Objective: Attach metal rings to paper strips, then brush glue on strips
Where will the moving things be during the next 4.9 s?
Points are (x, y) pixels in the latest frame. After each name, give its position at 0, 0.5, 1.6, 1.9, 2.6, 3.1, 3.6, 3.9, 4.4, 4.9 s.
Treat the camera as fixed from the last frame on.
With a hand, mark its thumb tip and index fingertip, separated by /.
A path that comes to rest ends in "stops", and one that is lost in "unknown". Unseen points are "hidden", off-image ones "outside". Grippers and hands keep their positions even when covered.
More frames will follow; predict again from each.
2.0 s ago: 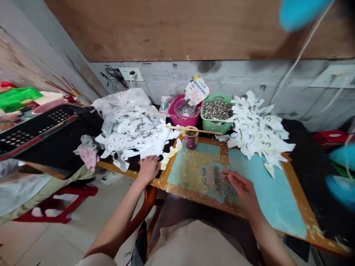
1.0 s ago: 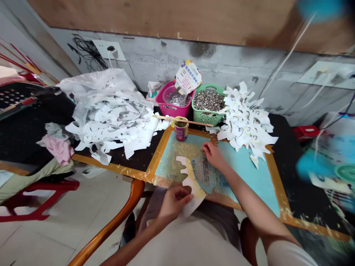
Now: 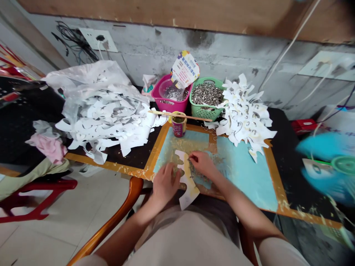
white notched paper strip with yellow glue: (187, 178) (188, 178) (188, 173) (187, 174) (182, 174) (186, 173) (183, 174) (186, 173) (187, 172) (185, 169)
small metal ring: (189, 159) (198, 156) (190, 165) (191, 166) (187, 169) (187, 166) (188, 166) (186, 165) (190, 159) (186, 153)
left hand: (181, 173)/(180, 167) (181, 160)/(180, 158) (179, 165)/(174, 161) (180, 166)/(176, 169) (177, 168)/(174, 171) (181, 167)/(176, 164) (182, 168)/(176, 163) (183, 166)/(175, 162) (182, 165)/(176, 159) (183, 166)/(174, 152)
right hand: (192, 159)/(188, 161) (200, 156)/(200, 155) (193, 166)/(194, 164) (194, 168)/(196, 165) (188, 168)/(191, 169) (190, 168)/(191, 166) (191, 166)/(192, 165) (188, 167)/(189, 166) (193, 162)/(192, 158) (185, 160)/(186, 151)

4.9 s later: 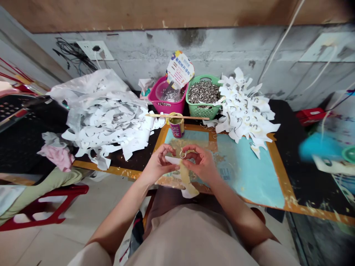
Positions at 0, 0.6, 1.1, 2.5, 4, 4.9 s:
white notched paper strip with yellow glue: (184, 170) (184, 170) (182, 169) (222, 163) (211, 164) (210, 165)
small metal ring: (183, 154) (187, 153) (187, 158) (227, 158) hidden hidden
left hand: (180, 168)/(172, 154) (181, 162)/(177, 165) (177, 159)/(172, 158) (216, 191)/(215, 166) (201, 173)/(202, 174) (200, 173)/(201, 173)
right hand: (183, 161)/(183, 152) (189, 158)/(190, 146) (188, 161)/(189, 159) (230, 159)/(228, 162) (202, 174)/(200, 174) (206, 174)/(204, 175)

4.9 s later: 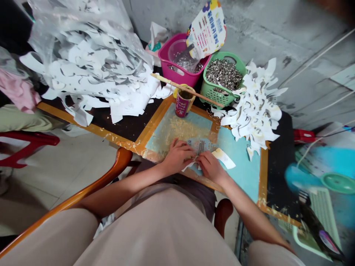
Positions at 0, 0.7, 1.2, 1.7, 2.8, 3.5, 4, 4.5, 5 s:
white notched paper strip with yellow glue: (205, 154) (205, 155) (205, 156) (209, 156) (207, 157) (205, 156) (205, 158) (201, 159) (201, 170)
left hand: (193, 160)/(194, 159) (193, 159)/(194, 160) (190, 162)/(196, 159) (193, 157)/(195, 158) (186, 160)/(194, 157) (188, 160)/(190, 161) (185, 169)/(193, 164) (186, 172)/(192, 166) (200, 164)/(189, 170)
right hand: (200, 162)/(196, 162) (201, 162)/(197, 161) (201, 165)/(197, 155) (199, 167)/(196, 159) (198, 171)/(193, 162) (195, 165)/(190, 157) (197, 171)/(193, 162) (197, 158)/(197, 155) (200, 169)/(201, 166)

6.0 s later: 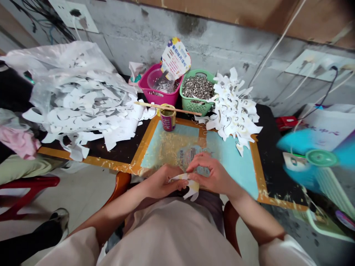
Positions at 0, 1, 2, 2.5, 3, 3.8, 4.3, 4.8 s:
white notched paper strip with yellow glue: (191, 184) (185, 179) (182, 180) (188, 180) (191, 174) (185, 178) (182, 178) (177, 170)
left hand: (189, 182)/(183, 188) (186, 179)/(184, 186) (174, 180)/(181, 177) (185, 179)/(180, 189) (187, 176)/(182, 185) (182, 176)/(180, 184) (175, 167)/(176, 180) (172, 171)/(172, 171)
right hand: (190, 176)/(190, 176) (187, 173)/(189, 153) (199, 196)/(202, 176) (198, 200)/(206, 174) unknown

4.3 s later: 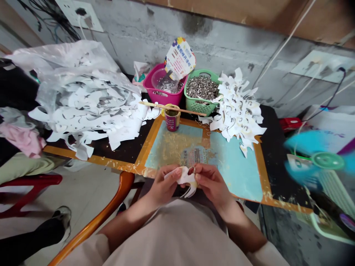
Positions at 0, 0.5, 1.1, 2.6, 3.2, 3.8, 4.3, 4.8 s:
white notched paper strip with yellow glue: (189, 180) (182, 171) (164, 164) (168, 167) (169, 168) (172, 167) (189, 166) (187, 172)
small metal ring: hidden hidden hidden (208, 139) (173, 159) (172, 159) (189, 161) hidden
left hand: (181, 168)/(182, 181) (178, 172)/(177, 171) (158, 155)/(155, 154) (166, 159)/(157, 154) (167, 162)/(163, 158) (171, 166)/(163, 163) (184, 181)/(175, 160) (175, 175)/(179, 170)
right hand: (195, 175)/(196, 180) (186, 161)/(179, 163) (193, 121)/(190, 120) (207, 139)/(208, 138) (173, 159)/(176, 156) (175, 161)/(176, 162) (190, 164)/(190, 166) (190, 165)/(189, 168)

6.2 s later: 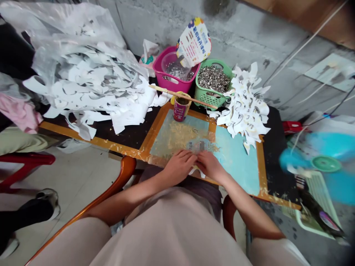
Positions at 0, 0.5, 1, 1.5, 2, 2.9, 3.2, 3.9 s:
left hand: (190, 165)/(195, 161) (192, 164)/(195, 165) (193, 165)/(194, 167) (192, 165)/(194, 167) (190, 167)/(196, 167) (189, 167)/(197, 164) (189, 166)/(194, 167) (189, 166)/(191, 168)
right hand: (195, 162)/(194, 164) (198, 169)/(195, 169) (198, 163)/(195, 165) (199, 168)/(197, 169) (203, 173)/(198, 162) (197, 176)/(192, 168) (199, 175)/(194, 166) (196, 171)/(192, 161)

